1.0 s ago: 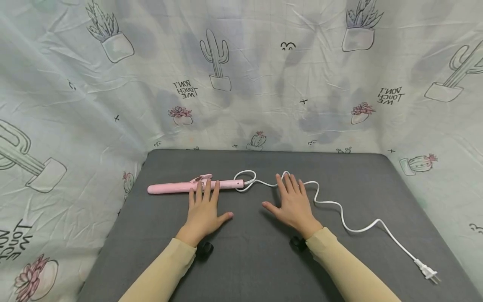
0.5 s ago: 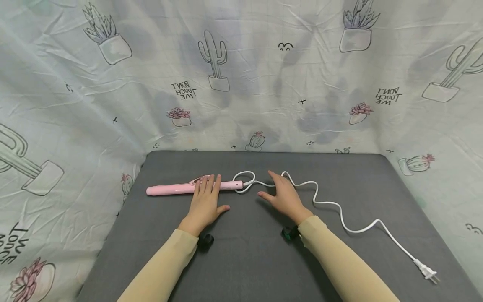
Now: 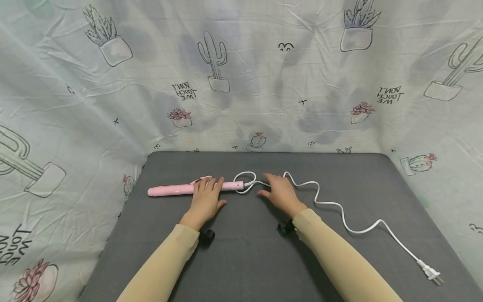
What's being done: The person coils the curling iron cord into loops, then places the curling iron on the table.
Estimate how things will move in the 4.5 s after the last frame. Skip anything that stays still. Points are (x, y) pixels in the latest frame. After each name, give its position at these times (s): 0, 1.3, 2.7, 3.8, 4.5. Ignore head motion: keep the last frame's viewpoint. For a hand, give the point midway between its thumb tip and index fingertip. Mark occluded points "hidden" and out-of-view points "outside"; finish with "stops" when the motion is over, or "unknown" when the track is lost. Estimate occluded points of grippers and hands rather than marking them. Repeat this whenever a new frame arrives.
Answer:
pink curling iron with white cord: (199, 188) (203, 194) (220, 209) (206, 197) (203, 201)
left hand: (222, 191) (226, 190) (242, 213) (227, 183) (227, 187)
right hand: (258, 185) (265, 198) (271, 180) (262, 208) (264, 215)

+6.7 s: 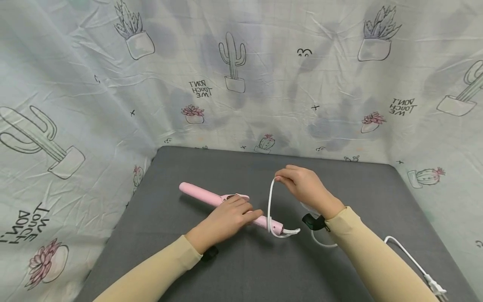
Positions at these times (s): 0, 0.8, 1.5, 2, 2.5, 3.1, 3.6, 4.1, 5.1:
pink curling iron with white cord: (229, 207) (224, 202) (217, 198) (210, 196) (210, 199) (218, 209) (222, 213) (229, 214) (226, 204)
left hand: (253, 216) (246, 199) (237, 187) (230, 180) (232, 186) (244, 201) (248, 212) (254, 220) (245, 201)
right hand: (274, 182) (274, 197) (263, 215) (269, 214) (275, 208) (269, 198) (268, 195) (276, 184) (264, 207)

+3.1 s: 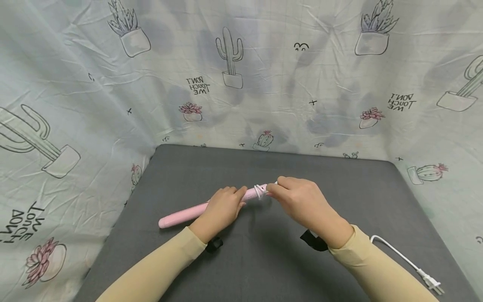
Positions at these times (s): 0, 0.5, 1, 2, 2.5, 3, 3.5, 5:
pink curling iron with white cord: (216, 206) (220, 211) (227, 211) (224, 201) (218, 195) (215, 199) (214, 206) (227, 205)
left hand: (242, 199) (247, 209) (252, 217) (243, 198) (237, 190) (236, 188) (239, 196) (248, 210)
right hand: (267, 194) (266, 191) (275, 180) (263, 204) (261, 213) (260, 213) (262, 208) (264, 203)

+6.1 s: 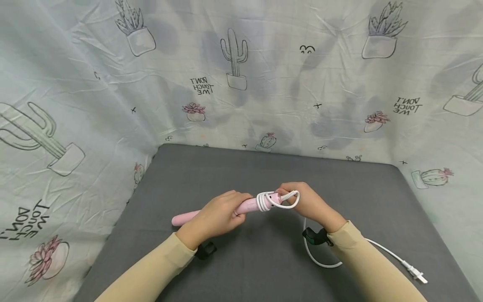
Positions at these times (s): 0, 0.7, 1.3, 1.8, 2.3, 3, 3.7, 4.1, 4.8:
pink curling iron with white cord: (227, 209) (229, 213) (231, 208) (231, 199) (216, 190) (211, 199) (223, 212) (232, 220) (238, 224)
left hand: (244, 207) (249, 212) (250, 208) (244, 190) (229, 177) (231, 188) (245, 206) (255, 220) (262, 233)
right hand: (277, 199) (285, 202) (272, 207) (273, 211) (287, 220) (304, 226) (296, 206) (292, 190) (289, 178)

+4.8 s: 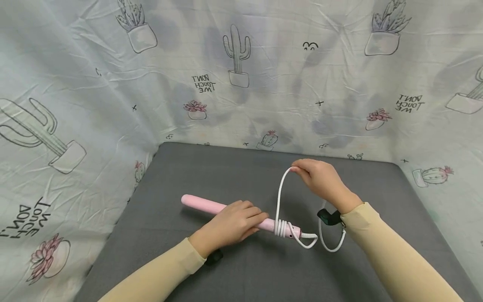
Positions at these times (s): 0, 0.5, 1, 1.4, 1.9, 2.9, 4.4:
pink curling iron with white cord: (239, 216) (235, 211) (238, 209) (238, 209) (231, 198) (225, 199) (235, 217)
left hand: (261, 224) (257, 217) (262, 216) (259, 212) (249, 196) (244, 190) (261, 219)
right hand: (289, 172) (298, 184) (308, 178) (288, 194) (277, 217) (281, 236) (282, 194)

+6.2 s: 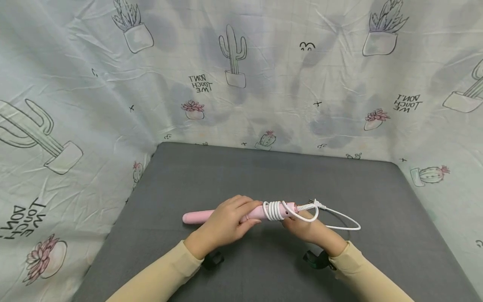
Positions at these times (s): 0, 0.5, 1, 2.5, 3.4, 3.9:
pink curling iron with white cord: (239, 214) (236, 209) (235, 213) (226, 209) (237, 219) (238, 219)
left hand: (259, 215) (253, 206) (259, 211) (251, 210) (260, 229) (261, 229)

